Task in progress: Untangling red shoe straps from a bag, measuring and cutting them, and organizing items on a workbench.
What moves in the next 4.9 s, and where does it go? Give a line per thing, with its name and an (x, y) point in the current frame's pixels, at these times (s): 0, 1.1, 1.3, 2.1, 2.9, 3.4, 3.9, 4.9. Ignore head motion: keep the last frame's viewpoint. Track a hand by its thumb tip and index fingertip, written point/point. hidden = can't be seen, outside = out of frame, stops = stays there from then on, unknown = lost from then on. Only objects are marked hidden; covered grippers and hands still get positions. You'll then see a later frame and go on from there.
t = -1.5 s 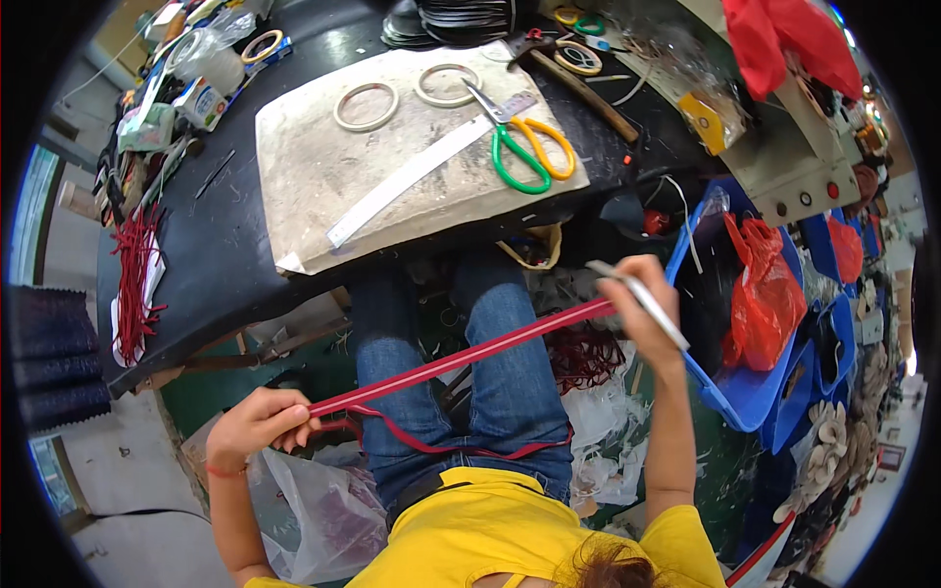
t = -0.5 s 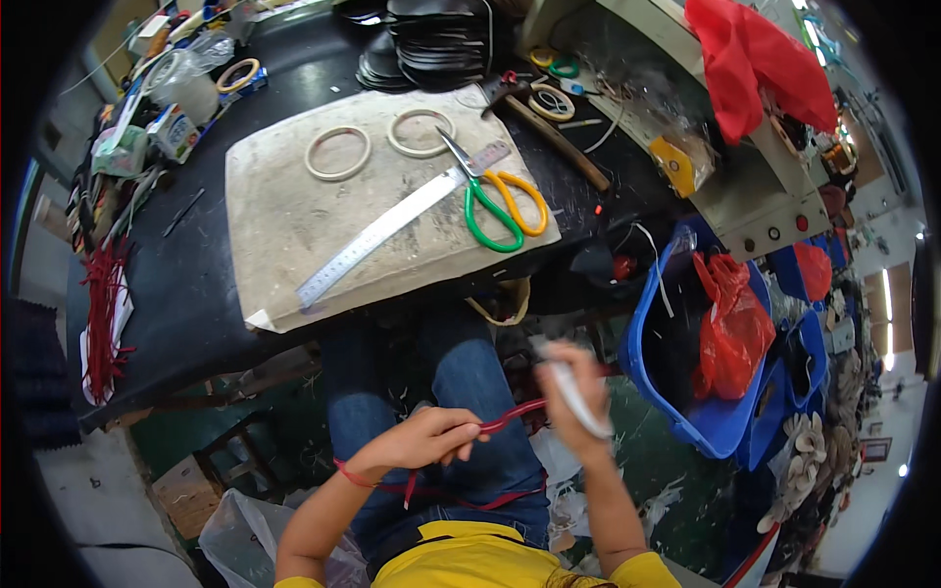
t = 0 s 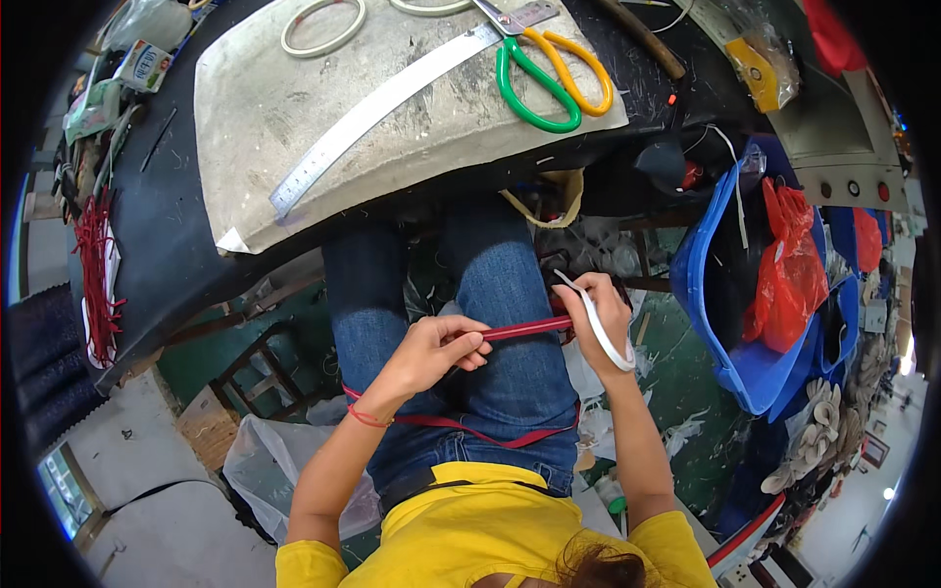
long red strap: (525, 329) (514, 327) (515, 326) (485, 335) (450, 343) (497, 335) (428, 342) (475, 331)
white tape roll: (606, 329) (587, 334) (595, 319) (596, 309) stops
left hand: (480, 337)/(489, 336) (489, 335)/(503, 324) (486, 335)/(498, 324) (425, 344)/(420, 352) (358, 316)/(348, 305) (464, 339)/(448, 348) (270, 360)/(264, 373) (407, 345)/(392, 352)
right hand: (563, 291)/(578, 287) (531, 329)/(540, 302) (542, 326)/(544, 315) (553, 313)/(538, 317) stops

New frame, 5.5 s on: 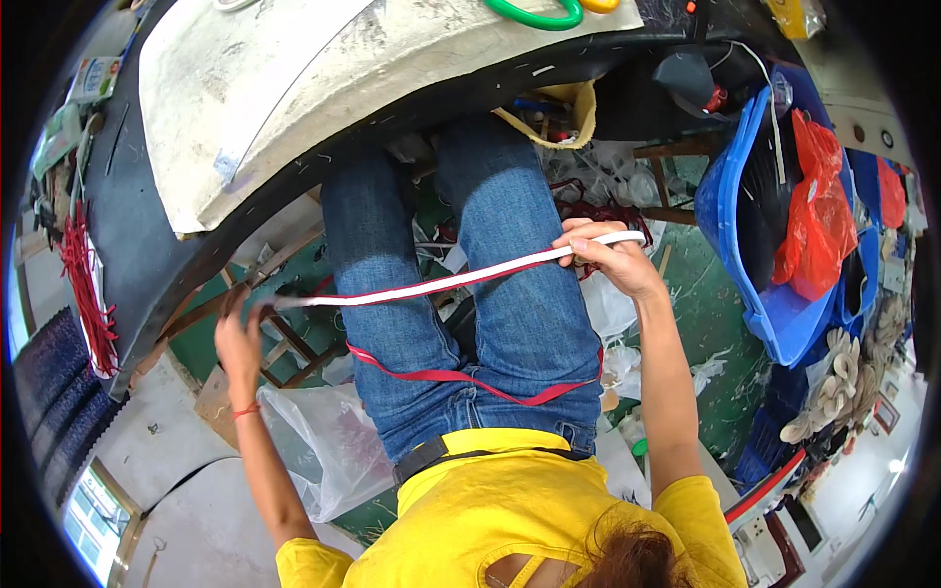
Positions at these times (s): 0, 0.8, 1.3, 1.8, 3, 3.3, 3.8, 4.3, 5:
long red strap: (426, 290) (452, 281) (452, 283) (490, 270) (490, 271) (444, 287) (456, 286) (508, 267) (425, 289)
left hand: (252, 307)/(244, 292) (341, 314)/(331, 321) (340, 279)/(332, 262) (428, 286)/(417, 292) (418, 295)/(404, 305) (309, 330)/(302, 340) (344, 274)/(338, 263) (465, 283)/(446, 296) (252, 314)/(245, 301)

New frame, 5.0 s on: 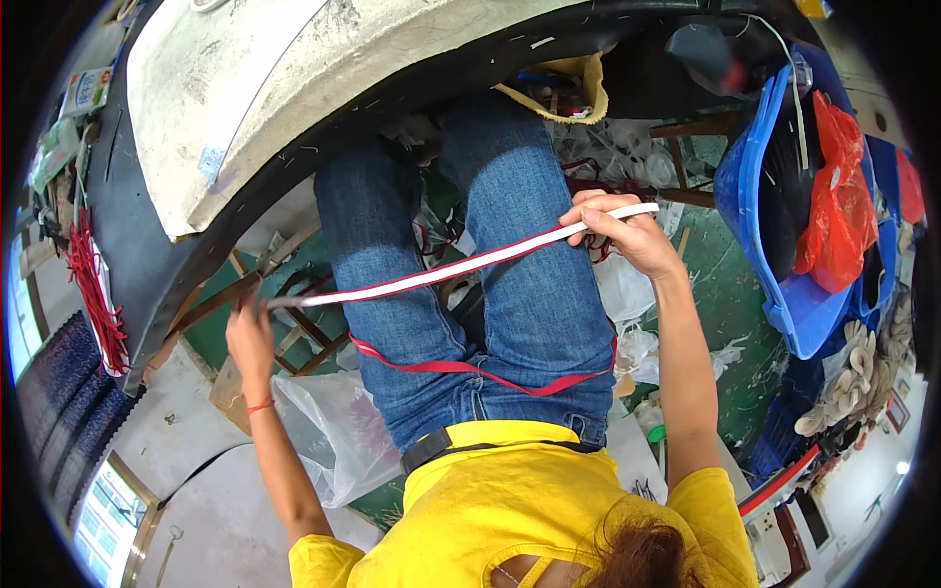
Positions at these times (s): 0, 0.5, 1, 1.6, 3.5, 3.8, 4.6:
long red strap: (429, 278) (536, 241) (448, 269) (535, 242) (450, 268) (431, 280) (463, 267)
left hand: (260, 305)/(252, 292) (507, 253)/(490, 256) (315, 313)/(308, 321) (514, 250)/(494, 256) (321, 312)/(314, 321) (273, 311)/(265, 306) (356, 307)/(342, 320)

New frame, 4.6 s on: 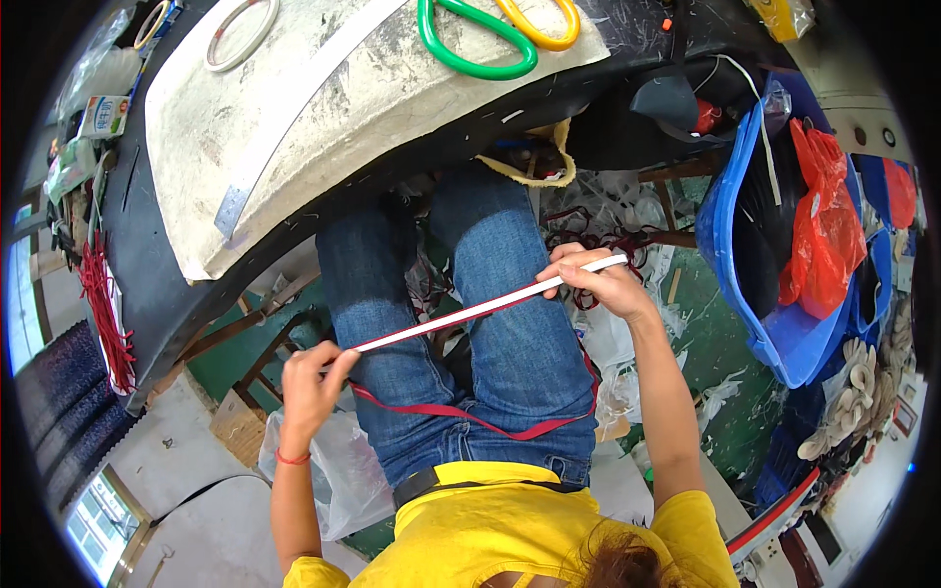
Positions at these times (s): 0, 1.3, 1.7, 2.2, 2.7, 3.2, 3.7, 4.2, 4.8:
long red strap: (448, 320) (447, 321) (408, 327) (522, 288) (448, 326) (416, 336) (514, 300) (439, 322) (444, 316)
left hand: (352, 355)/(340, 365) (347, 355)/(338, 367) (252, 372)/(251, 379) (504, 304)/(485, 312) (347, 362)/(337, 368) (258, 359)/(250, 350) (482, 316)/(465, 325) (325, 361)/(318, 370) (348, 349)/(335, 322)

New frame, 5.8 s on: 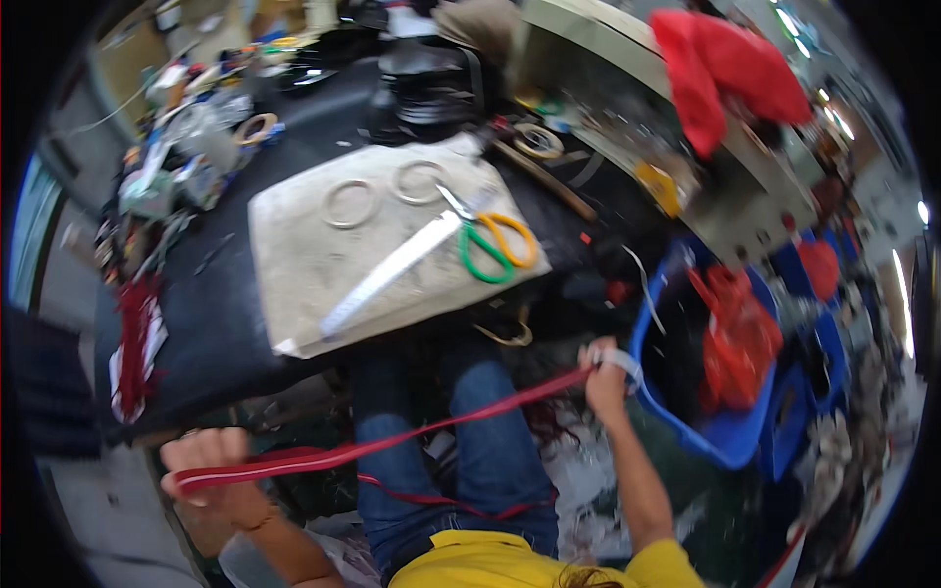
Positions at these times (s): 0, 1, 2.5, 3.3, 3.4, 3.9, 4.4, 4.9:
long red strap: (397, 438) (427, 410) (467, 408) (456, 424) (460, 418) (473, 416) (484, 410) (498, 406)
white tape roll: (620, 366) hidden (501, 430) (559, 412) (543, 406) (535, 400) (559, 397) (553, 395)
left hand: (191, 465)/(221, 483) (379, 268)/(379, 252) (450, 446)/(451, 441) (420, 441)/(416, 435) (449, 437)/(442, 429) (480, 430)/(478, 421) (469, 421)/(466, 429) (486, 415)/(476, 422)
right hand: (595, 353)/(597, 350) (592, 503)/(603, 506) (458, 433)/(438, 418) (520, 413)/(515, 400) (504, 408)/(499, 399) (495, 407)/(491, 399) (521, 403)/(520, 396) (515, 394)/(511, 398)

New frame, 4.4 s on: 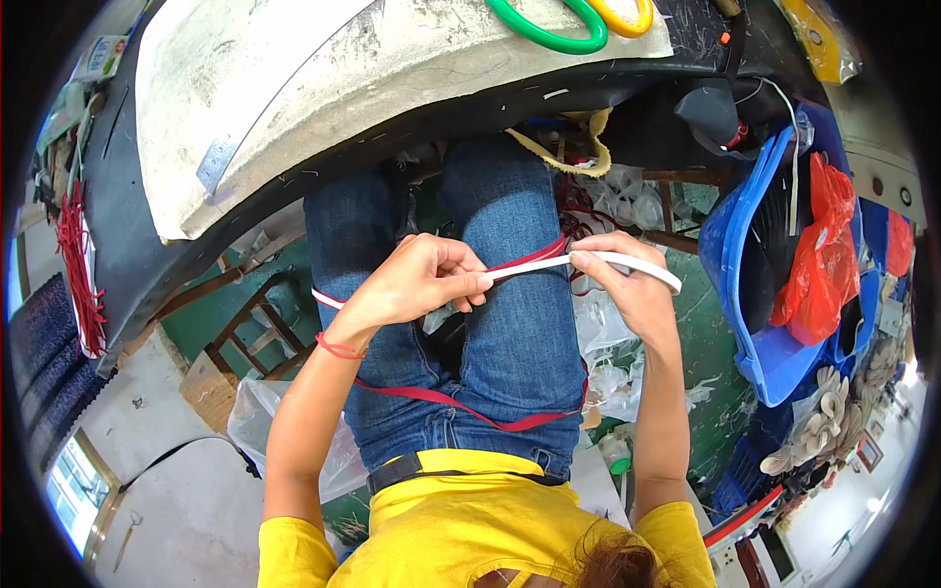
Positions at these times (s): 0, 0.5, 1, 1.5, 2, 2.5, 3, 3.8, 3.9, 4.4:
long red strap: (515, 265) (539, 259) (455, 277) (395, 285) (525, 260) (413, 280) (510, 265) (397, 277) (395, 281) (513, 264)
white tape roll: (638, 269) (626, 258) (615, 241) stops
left hand: (488, 282)/(484, 290) (518, 275)/(500, 279) (352, 301)/(346, 309) (214, 327)/(211, 324) (503, 271)/(483, 277) (241, 320)/(238, 330) (468, 269)/(452, 271) (218, 325)/(216, 332) (220, 320)/(216, 319) (480, 273)/(470, 273)
right hand: (577, 263)/(577, 248) (569, 242)/(559, 244) (568, 242)/(545, 249) (563, 240)/(542, 243) (575, 224)/(548, 243) (585, 230)/(550, 242) (584, 223)/(554, 242) (572, 232)/(543, 240) stops

